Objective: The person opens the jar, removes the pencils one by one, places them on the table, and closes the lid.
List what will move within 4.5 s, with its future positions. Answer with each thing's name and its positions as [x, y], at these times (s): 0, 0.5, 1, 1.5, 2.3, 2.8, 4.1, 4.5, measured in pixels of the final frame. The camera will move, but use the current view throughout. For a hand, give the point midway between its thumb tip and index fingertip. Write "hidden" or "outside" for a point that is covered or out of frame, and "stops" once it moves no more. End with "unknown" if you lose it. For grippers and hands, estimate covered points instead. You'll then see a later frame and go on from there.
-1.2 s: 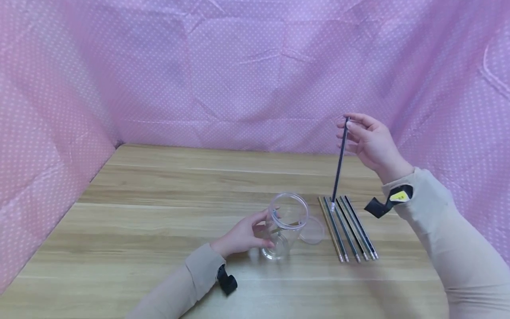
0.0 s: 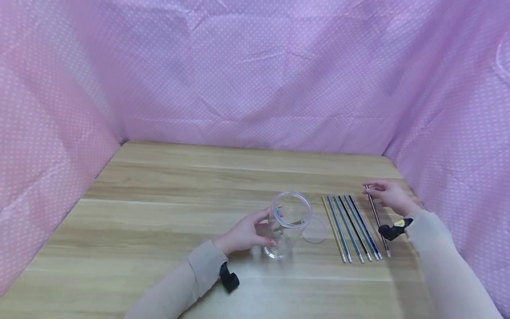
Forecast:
black pencil: [378, 221] [386, 231] [388, 236] [385, 233] [382, 233] [381, 227] stops
right hand: [367, 188] [366, 193] [361, 197] [357, 198] [356, 202] [360, 194] [305, 192] [300, 198]

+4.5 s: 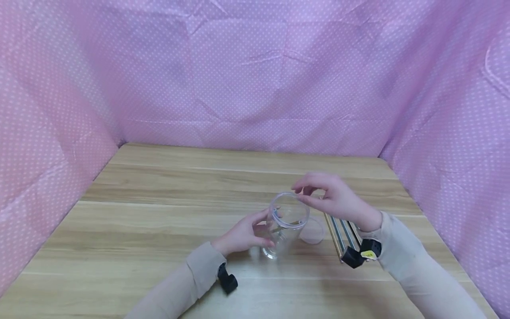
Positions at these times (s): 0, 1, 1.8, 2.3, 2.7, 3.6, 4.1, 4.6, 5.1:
light blue pencil: [276, 215] [278, 218] [282, 221] [282, 220] [283, 219] [293, 197] [297, 195] [299, 194] [326, 162]
right hand: [296, 196] [277, 221] [283, 206] [283, 205] [284, 204] [302, 165] [308, 154] [309, 149] [343, 115]

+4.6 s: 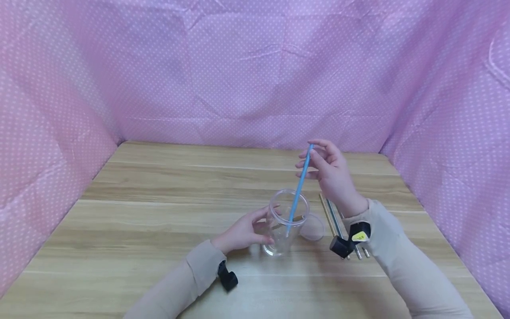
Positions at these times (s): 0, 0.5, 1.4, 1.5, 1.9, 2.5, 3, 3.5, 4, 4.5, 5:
light blue pencil: [299, 191] [335, 160] [372, 182] [374, 182] [383, 200] [383, 218] [380, 219] [375, 217] [377, 219] [377, 219] [361, 200]
right hand: [308, 146] [342, 110] [369, 154] [371, 156] [376, 173] [370, 190] [364, 194] [358, 194] [358, 197] [358, 197] [361, 187]

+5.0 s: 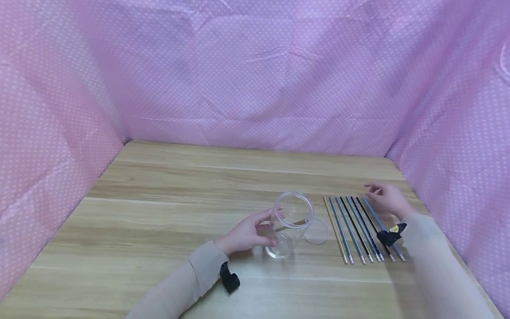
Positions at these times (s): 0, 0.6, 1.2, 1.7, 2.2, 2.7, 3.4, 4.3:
yellow pencil: [292, 225] [292, 225] [292, 225] [292, 225] [292, 225] [292, 225] [290, 223] [284, 215]
right hand: [366, 191] [340, 190] [313, 199] [309, 202] [316, 214] [310, 225] [307, 228] [292, 207]

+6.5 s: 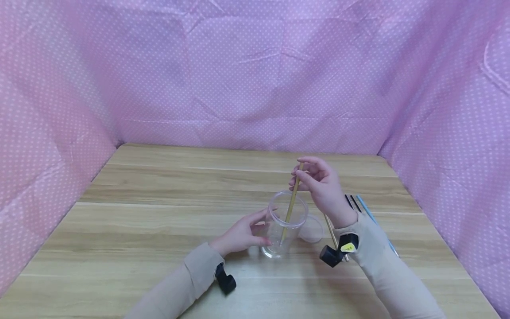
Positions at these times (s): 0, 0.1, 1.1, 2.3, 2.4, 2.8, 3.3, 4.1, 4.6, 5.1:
yellow pencil: [292, 204] [292, 204] [315, 173] [373, 190] [377, 194] [392, 209] [392, 223] [385, 223] stops
right hand: [296, 167] [296, 165] [325, 125] [359, 156] [364, 161] [374, 178] [372, 195] [364, 197] stops

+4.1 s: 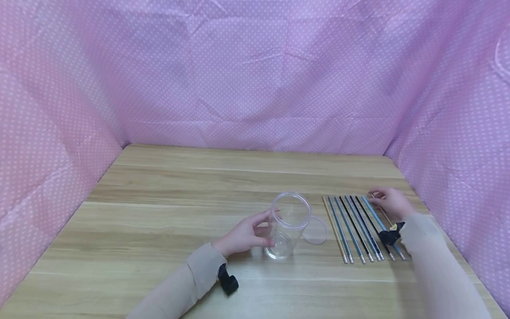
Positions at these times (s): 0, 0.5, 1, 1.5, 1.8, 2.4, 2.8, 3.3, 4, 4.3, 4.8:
right hand: [370, 198] [370, 200] [370, 201] [369, 201] [370, 198] [356, 191] [336, 203] [314, 215] [308, 233] [309, 234] [310, 230]

